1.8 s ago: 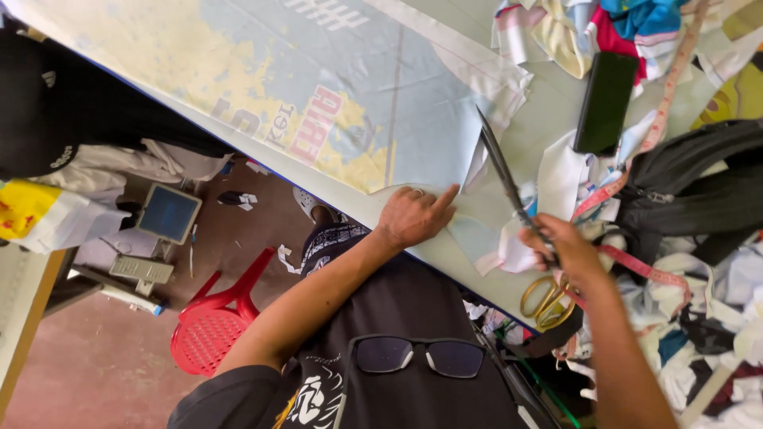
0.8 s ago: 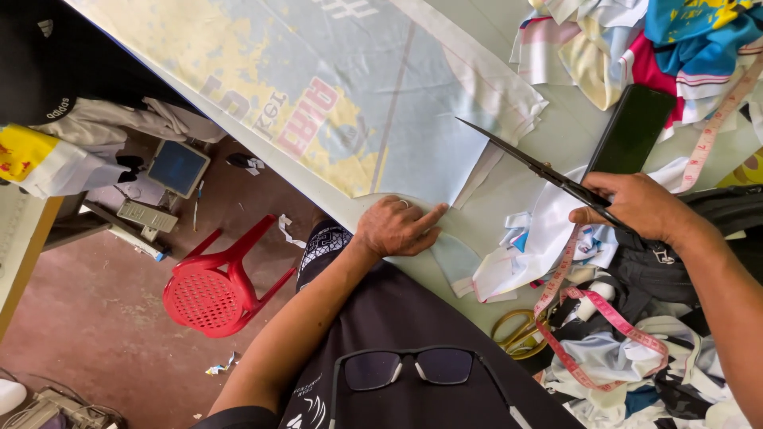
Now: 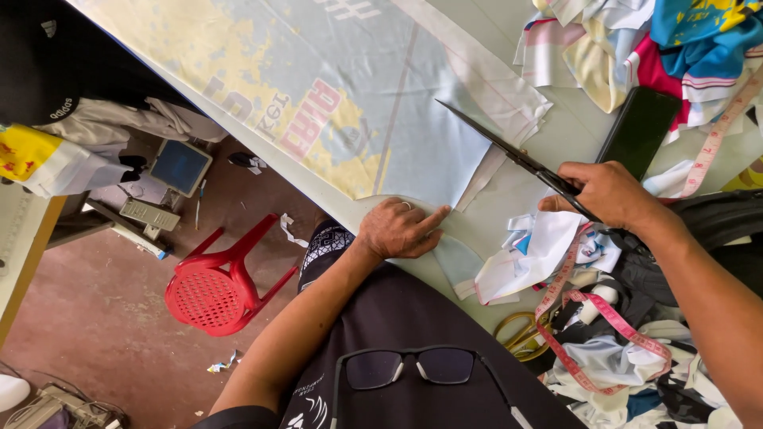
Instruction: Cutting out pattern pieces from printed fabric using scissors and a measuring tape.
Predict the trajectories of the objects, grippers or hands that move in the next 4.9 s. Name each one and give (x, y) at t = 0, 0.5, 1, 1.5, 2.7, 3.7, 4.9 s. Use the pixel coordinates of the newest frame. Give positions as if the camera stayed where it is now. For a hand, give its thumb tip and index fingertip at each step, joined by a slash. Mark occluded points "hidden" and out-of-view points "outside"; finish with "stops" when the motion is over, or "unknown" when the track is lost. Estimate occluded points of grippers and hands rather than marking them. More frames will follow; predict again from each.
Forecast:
large black tailor's scissors: (536, 169) (504, 153) (477, 150) (437, 142) (368, 94) (481, 192) (488, 82)
left hand: (438, 229)/(446, 207) (437, 229)/(445, 207) (426, 215)/(438, 191) (372, 51)/(374, 13) (362, 46)/(370, 4) (418, 143)/(426, 111) outside
right hand: (538, 208)/(581, 193) (508, 197)/(557, 182) (473, 190)/(508, 191) (421, 185)/(468, 194) (333, 115)/(349, 150) (435, 219)/(460, 241) (495, 120)/(515, 118)

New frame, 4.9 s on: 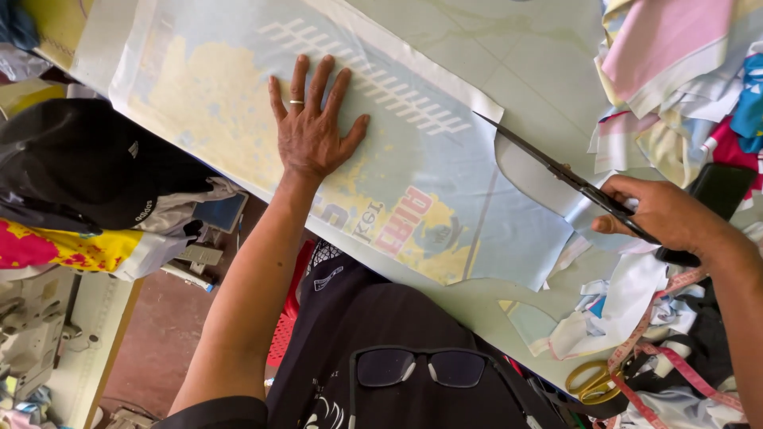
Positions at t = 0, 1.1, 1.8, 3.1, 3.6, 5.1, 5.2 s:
large black tailor's scissors: (575, 181) (554, 166) (532, 152) (495, 89) (467, 118) (404, 70) (403, 71)
left hand: (368, 115)/(347, 67) (372, 116)/(352, 69) (370, 116)/(350, 65) (371, 113)/(348, 69) (363, 124)/(343, 70) (297, 62)/(251, 9) (298, 61)/(251, 9)
right hand: (589, 225)/(604, 215) (568, 216)/(616, 199) (544, 201)/(591, 189) (518, 99)/(536, 83) (477, 166)/(520, 153) (415, 129)/(468, 108) (418, 128)/(469, 107)

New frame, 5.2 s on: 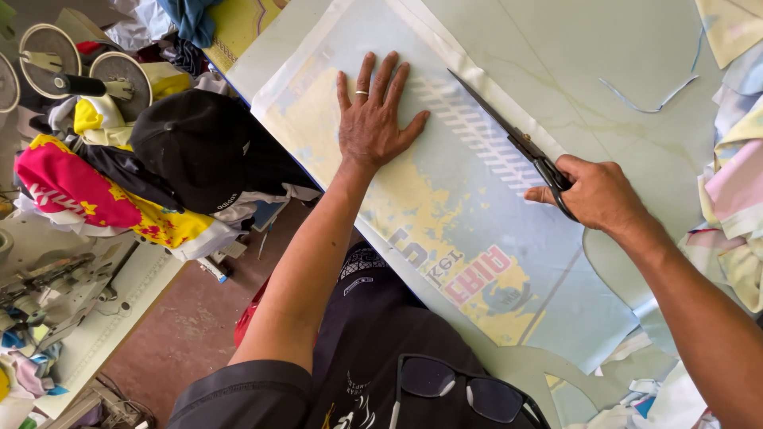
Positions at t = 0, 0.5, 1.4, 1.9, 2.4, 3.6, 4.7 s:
large black tailor's scissors: (522, 143) (496, 118) (442, 60) (422, 37) (421, 40) (612, 411) (612, 411)
curved pale blue and white fabric offcut: (647, 316) (647, 316) (647, 316) (647, 316) (647, 316) (684, 316) outside
long white fabric strip: (471, 74) (471, 74) (471, 74) (471, 74) (471, 74) (471, 74) outside
left hand: (429, 112)/(406, 62) (428, 112)/(403, 60) (429, 112)/(399, 58) (429, 112)/(399, 57) (425, 116)/(402, 60) (457, 209)/(472, 152) (489, 285)/(525, 252)
right hand: (525, 196)/(580, 190) (497, 169)/(551, 167) (441, 111)/(493, 110) (419, 88)/(470, 84) (434, 108)/(457, 97) (639, 319)/(659, 308) outside

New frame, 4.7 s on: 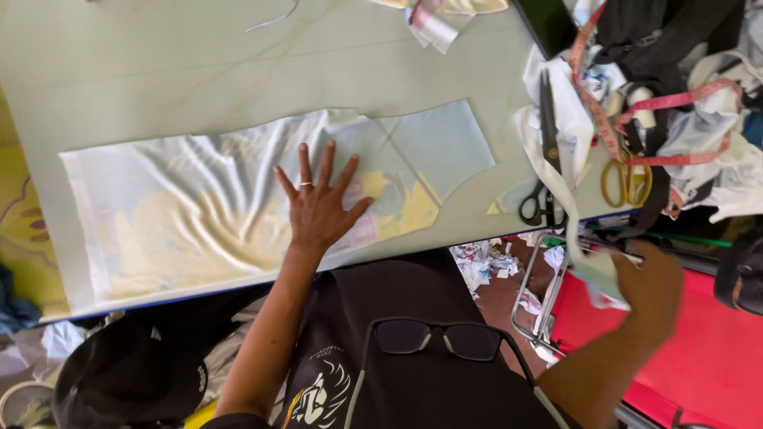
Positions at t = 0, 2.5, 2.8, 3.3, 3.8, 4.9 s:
light blue and yellow printed fabric panel: (277, 203) (277, 203) (277, 203) (277, 203) (277, 203) (289, 183)
black smartphone: (546, 21) hidden outside outside (752, 40) (752, 40)
long white fabric strip: (558, 191) (555, 176) stops
left hand: (372, 198)/(353, 155) (403, 180)/(392, 134) (406, 178)/(395, 128) (407, 177)/(396, 127) (407, 181)/(396, 132) (161, 216)/(127, 202)
right hand: (608, 249)/(622, 244) (762, 25)/(748, 67) (720, 28)/outside (749, 39)/outside outside (451, 141)/(459, 113)

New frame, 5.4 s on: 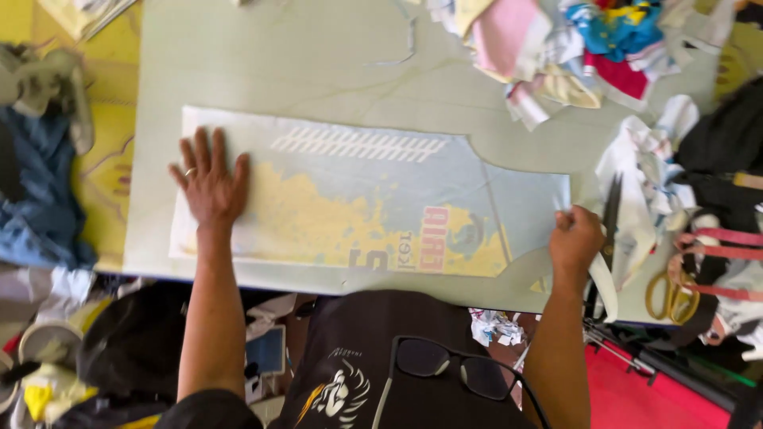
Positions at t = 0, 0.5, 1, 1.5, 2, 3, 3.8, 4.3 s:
large black tailor's scissors: (608, 244) (608, 244) (608, 244) (608, 244) (600, 241) (598, 270) (554, 293) (266, 333)
light blue and yellow printed fabric panel: (364, 197) (354, 193) (358, 197) (355, 179) (377, 132) (382, 159) stops
long white fabric strip: (603, 284) (603, 284) (603, 284) (603, 284) (603, 284) (739, 276) hidden hidden
left hand: (244, 155)/(215, 128) (246, 148)/(214, 125) (240, 157)/(210, 132) (272, 131)/(255, 102) (388, 188)/(377, 151) (282, 254)/(267, 231) (231, 257)/(213, 224) (236, 259)/(217, 243)
right hand: (562, 213)/(569, 210) (521, 207)/(529, 177) (533, 238)/(560, 215) (518, 194)/(521, 173) (587, 264)/(606, 258) (707, 321)/(727, 306) (526, 329)/(563, 333) (273, 361)/(280, 370)

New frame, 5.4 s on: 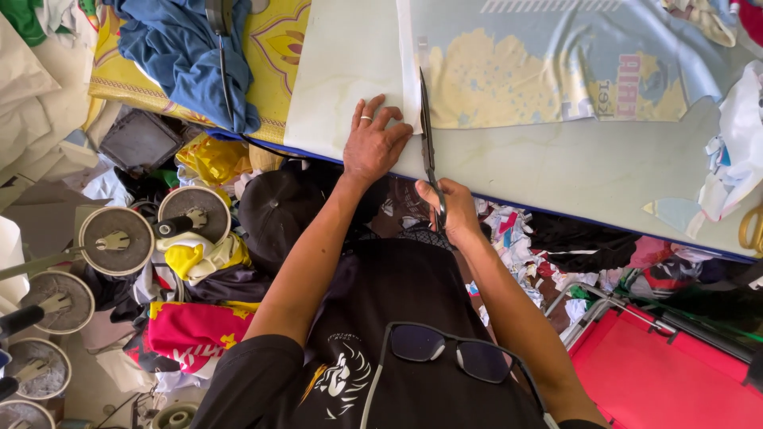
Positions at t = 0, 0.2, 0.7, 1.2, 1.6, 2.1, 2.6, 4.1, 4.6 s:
large black tailor's scissors: (429, 155) (427, 129) (421, 95) (422, 65) (425, 60) (687, 174) (704, 191) stops
light blue and yellow printed fabric panel: (566, 62) (566, 62) (566, 62) (566, 62) (566, 62) (562, 55) (522, 91) outside outside
left hand: (411, 134)/(408, 132) (410, 134)/(408, 134) (410, 135)/(407, 134) (410, 135)/(408, 134) (409, 140)/(406, 137) (505, 131)/(504, 107) (448, 102)/(441, 114) (592, 44)/(600, 18) (465, 36)/(466, 26)
right hand: (414, 183)/(427, 204) (420, 145)/(425, 170) (414, 109)/(416, 142) (411, 77)/(422, 108) (421, 70)/(429, 104) (661, 200)/(682, 213) (658, 140)/(681, 127) outside unknown

